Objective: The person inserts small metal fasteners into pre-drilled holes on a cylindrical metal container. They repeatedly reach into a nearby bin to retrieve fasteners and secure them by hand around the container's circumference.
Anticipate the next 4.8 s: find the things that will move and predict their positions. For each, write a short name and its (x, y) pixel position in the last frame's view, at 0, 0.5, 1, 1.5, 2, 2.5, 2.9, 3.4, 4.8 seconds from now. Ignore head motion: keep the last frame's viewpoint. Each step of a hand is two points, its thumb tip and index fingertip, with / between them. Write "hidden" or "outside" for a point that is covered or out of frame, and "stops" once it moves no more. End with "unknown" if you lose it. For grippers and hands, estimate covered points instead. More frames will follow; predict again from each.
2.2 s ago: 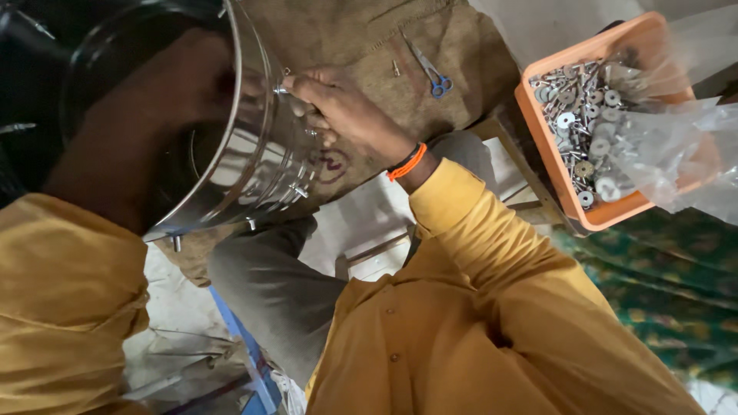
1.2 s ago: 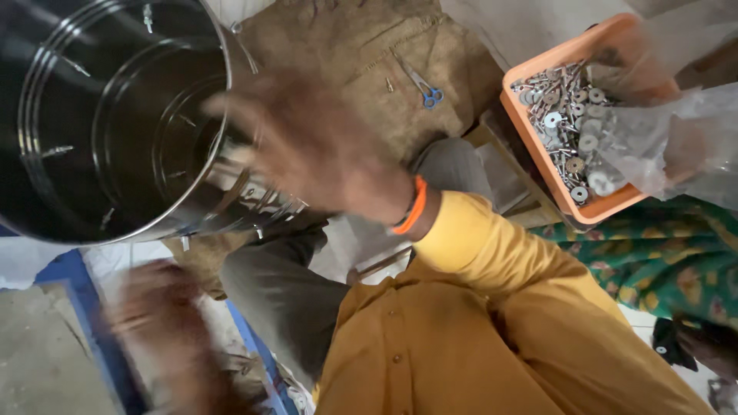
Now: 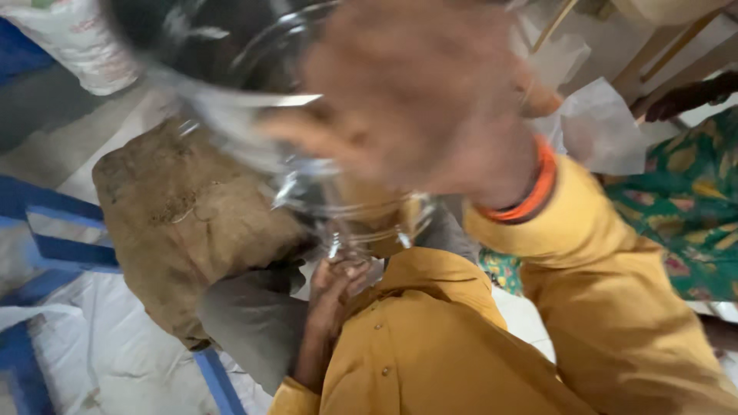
shiny steel cylindrical drum: (294, 110) (499, 99) (560, 205) hidden hidden hidden hidden hidden hidden
left hand: (350, 271)/(348, 258) (406, 272)/(405, 265) (468, 273)/(471, 257) (394, 260)/(393, 250) (383, 262)/(376, 253) (377, 257)/(367, 251) (376, 261)/(362, 255) (378, 260)/(361, 257) (378, 254)/(374, 258)
right hand: (302, 131)/(360, 106) (444, 62)/(453, 12) (449, 101)/(455, 32) (469, 188)/(466, 134) (366, 237)/(359, 192) (352, 247)/(347, 245) (360, 254)/(351, 253) (362, 255)/(353, 254) (364, 255)/(361, 250)

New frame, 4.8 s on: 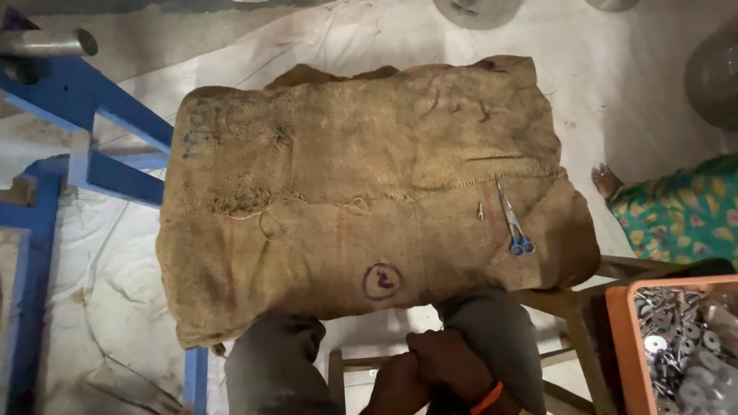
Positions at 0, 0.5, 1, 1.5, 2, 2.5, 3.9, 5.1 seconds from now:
shiny steel cylindrical drum: hidden hidden hidden hidden hidden hidden (322, 281) (377, 312)
left hand: (435, 375)/(426, 371) (434, 378)/(425, 370) (438, 380)/(423, 371) (433, 369)/(421, 355) (435, 384)/(419, 357) (432, 385)/(416, 362) (425, 384)/(423, 369) (343, 384)/(282, 304)
right hand: (419, 361)/(418, 352) (419, 364)/(416, 354) (420, 366)/(414, 353) (411, 353)/(405, 341) (411, 348)/(405, 341) (417, 357)/(406, 345) (386, 298)/(379, 240) (449, 315)/(474, 272)

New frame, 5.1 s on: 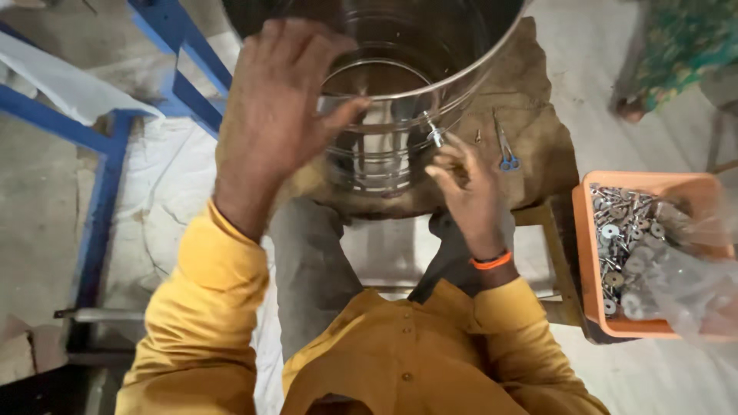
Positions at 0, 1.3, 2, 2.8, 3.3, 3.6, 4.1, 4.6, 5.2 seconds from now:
shiny steel cylindrical drum: (381, 75) (323, 53) (346, 55) (380, 84) (383, 85) (382, 79) (353, 34) (340, 56) (328, 33)
left hand: (367, 113)/(343, 71) (423, 114)/(431, 105) (432, 121)/(448, 111) (411, 109)/(426, 101) (412, 111)/(430, 101) (411, 112)/(430, 103) (431, 120)/(456, 105) (445, 109)/(458, 99) (465, 12)/(461, 16)
right hand: (433, 171)/(449, 140) (455, 116)/(451, 127) (464, 128)/(467, 113) (632, 216)/(630, 217) (652, 233)/(643, 230) (651, 215)/(648, 209) (608, 209)/(619, 209) (595, 167)/(599, 161) (526, 58)/(533, 41)

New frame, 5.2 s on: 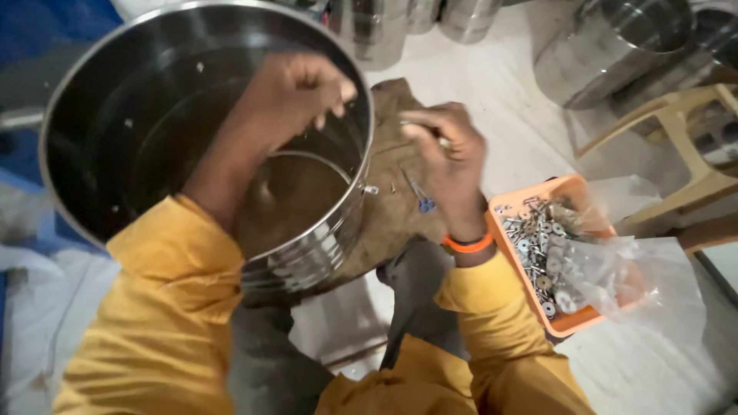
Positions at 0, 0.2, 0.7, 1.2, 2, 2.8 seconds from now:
shiny steel cylindrical drum: (219, 150) (219, 150) (219, 150) (233, 144) stops
small metal screw fastener: (405, 122) (370, 110) (366, 122) (342, 155) hidden hidden
left hand: (346, 99)/(345, 101) (361, 104)/(366, 109) (352, 125)/(357, 123) (331, 160)/(338, 153) (353, 175)/(364, 165) (345, 161)/(357, 164)
right hand: (406, 129)/(407, 117) (370, 120)/(378, 104) (379, 145)/(391, 118) (372, 193)/(378, 168) (378, 187)/(376, 180) (379, 183)/(373, 181)

